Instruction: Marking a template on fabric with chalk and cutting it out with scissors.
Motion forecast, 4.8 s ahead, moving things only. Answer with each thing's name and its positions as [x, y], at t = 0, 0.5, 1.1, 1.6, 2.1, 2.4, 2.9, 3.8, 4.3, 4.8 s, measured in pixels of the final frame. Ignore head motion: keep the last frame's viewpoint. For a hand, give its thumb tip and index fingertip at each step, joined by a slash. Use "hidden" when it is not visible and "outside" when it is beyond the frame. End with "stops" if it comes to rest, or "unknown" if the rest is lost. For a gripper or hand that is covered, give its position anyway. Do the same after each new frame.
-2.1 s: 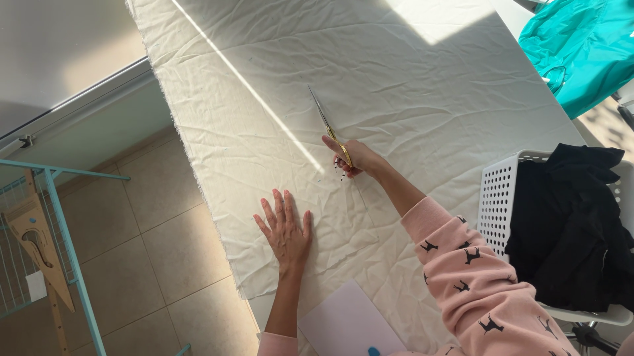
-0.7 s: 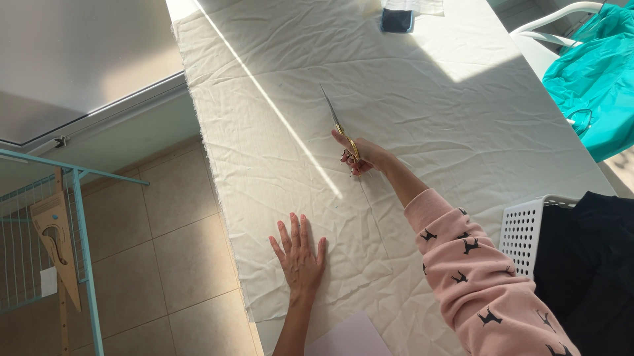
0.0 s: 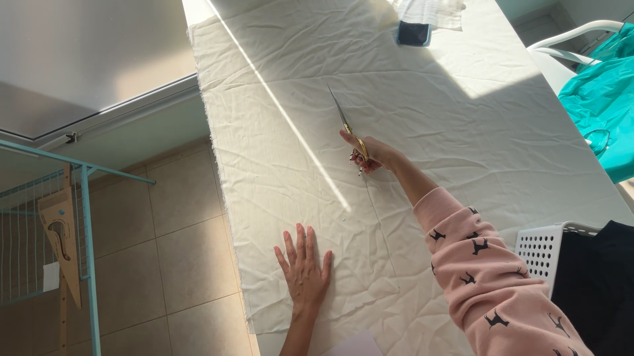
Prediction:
large gold-handled scissors: [348, 129] [344, 120] [339, 115] [337, 110] [335, 106] [335, 103] [331, 94] [326, 81] [324, 73] [355, 118]
right hand: [342, 130]/[354, 160] [339, 120]/[350, 152] [330, 112]/[338, 145] [329, 109]/[335, 143] [324, 102]/[333, 135] [324, 99]/[335, 129] [320, 89]/[329, 119] [315, 77]/[327, 108] [313, 74]/[327, 100] [347, 132]/[374, 149]

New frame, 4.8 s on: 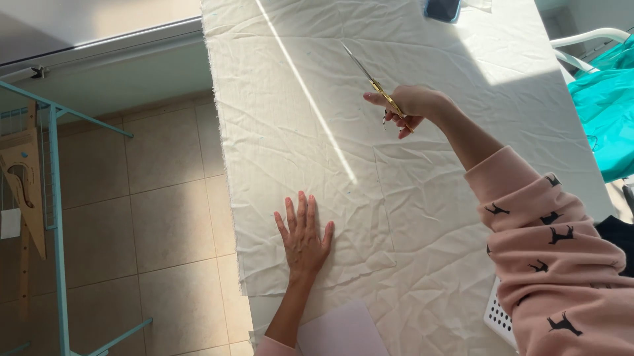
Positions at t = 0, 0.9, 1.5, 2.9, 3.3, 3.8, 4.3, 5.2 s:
large gold-handled scissors: [377, 87] [442, 338] [424, 345] [285, 154] [318, 133] [344, 72] [348, 84] [339, 46]
left hand: [332, 221]/[312, 196] [334, 354]/[323, 325] [284, 346]/[271, 322] outside outside [293, 93]/[323, 84] [292, 82]/[323, 82] [295, 98]/[322, 95]
right hand: [368, 100]/[391, 123] [427, 350]/[420, 350] outside [256, 164]/[273, 163] [284, 141]/[309, 138] [325, 79]/[335, 85] [332, 90]/[341, 97] [325, 53]/[330, 59]

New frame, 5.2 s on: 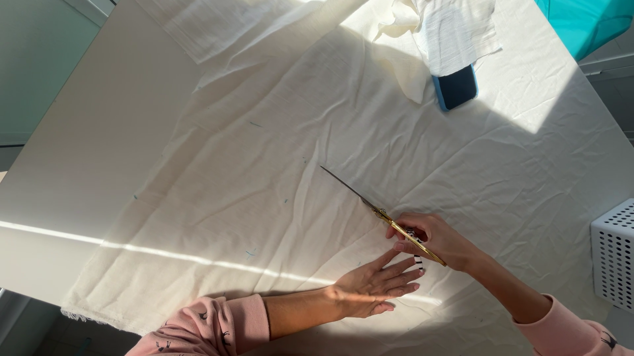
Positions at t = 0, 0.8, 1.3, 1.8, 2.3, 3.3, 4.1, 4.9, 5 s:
large gold-handled scissors: [379, 212] [376, 205] [363, 195] [361, 190] [346, 183] [318, 168] [290, 148] [265, 131] [260, 130]
left hand: [396, 309]/[420, 284] [395, 310]/[419, 284] [396, 311]/[421, 285] [392, 309]/[418, 285] [386, 307]/[413, 285] [390, 308]/[414, 286] [390, 305]/[415, 289] [391, 303]/[416, 285] [393, 287]/[417, 273]
right hand: [392, 248]/[393, 242] [386, 240]/[394, 234] [372, 229]/[382, 227] [371, 223]/[380, 218] [356, 216]/[374, 214] [328, 199]/[348, 206] [299, 182]/[321, 189] [271, 162]/[300, 174] [267, 160]/[297, 174]

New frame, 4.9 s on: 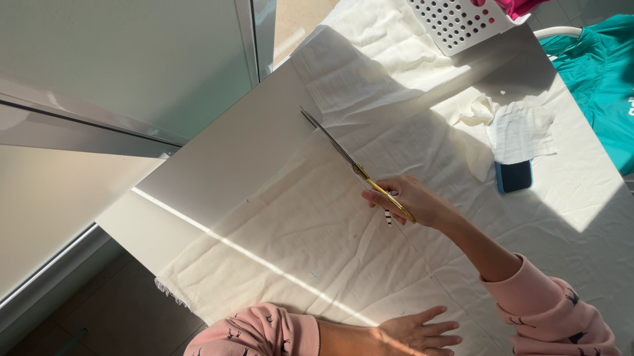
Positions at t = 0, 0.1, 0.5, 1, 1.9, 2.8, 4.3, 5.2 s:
large gold-handled scissors: [360, 171] [356, 169] [351, 162] [482, 239] outside outside outside outside
left hand: outside/[449, 351] [424, 347]/[452, 338] outside/[451, 344] outside/[472, 340] [307, 228]/[307, 183] [208, 321]/[205, 326] [220, 334]/[207, 337] [225, 344]/[213, 349]
right hand: [362, 196]/[377, 212] [360, 193]/[374, 212] [354, 186]/[370, 205] [452, 274]/[464, 272] outside outside outside outside

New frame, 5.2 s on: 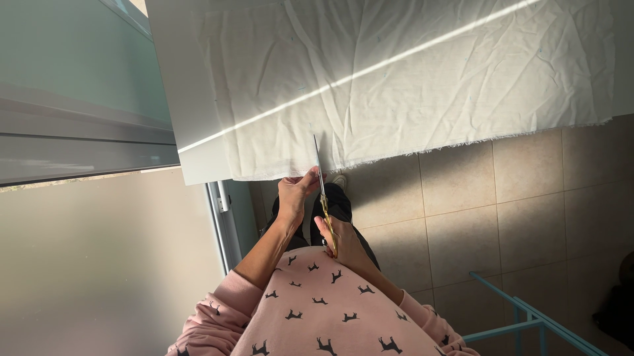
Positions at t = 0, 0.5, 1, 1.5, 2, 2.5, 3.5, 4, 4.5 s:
large gold-handled scissors: [324, 200] [324, 191] [322, 182] [319, 173] [321, 167] [446, 257] outside hidden hidden
left hand: [319, 167]/[318, 178] [319, 168]/[317, 182] [316, 173]/[315, 182] [316, 176]/[315, 187] [314, 178]/[314, 185] [324, 178]/[328, 173] [462, 296]/[465, 296] [547, 235]/[541, 231] outside
right hand: [318, 218]/[323, 240] [318, 209]/[325, 231] [317, 199]/[322, 222] [314, 190]/[318, 211] [313, 182]/[318, 202] [449, 291]/[446, 291] outside unknown

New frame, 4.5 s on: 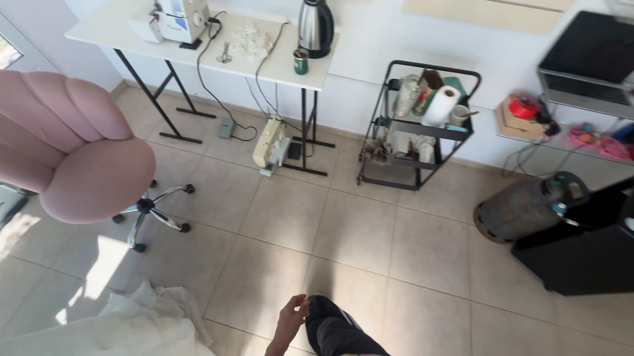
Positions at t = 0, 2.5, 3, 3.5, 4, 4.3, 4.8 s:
small silver scissors: [225, 53] outside outside outside outside hidden hidden
left hand: [309, 296]/[307, 290] outside unknown
right hand: [549, 312]/[563, 303] outside outside outside unknown

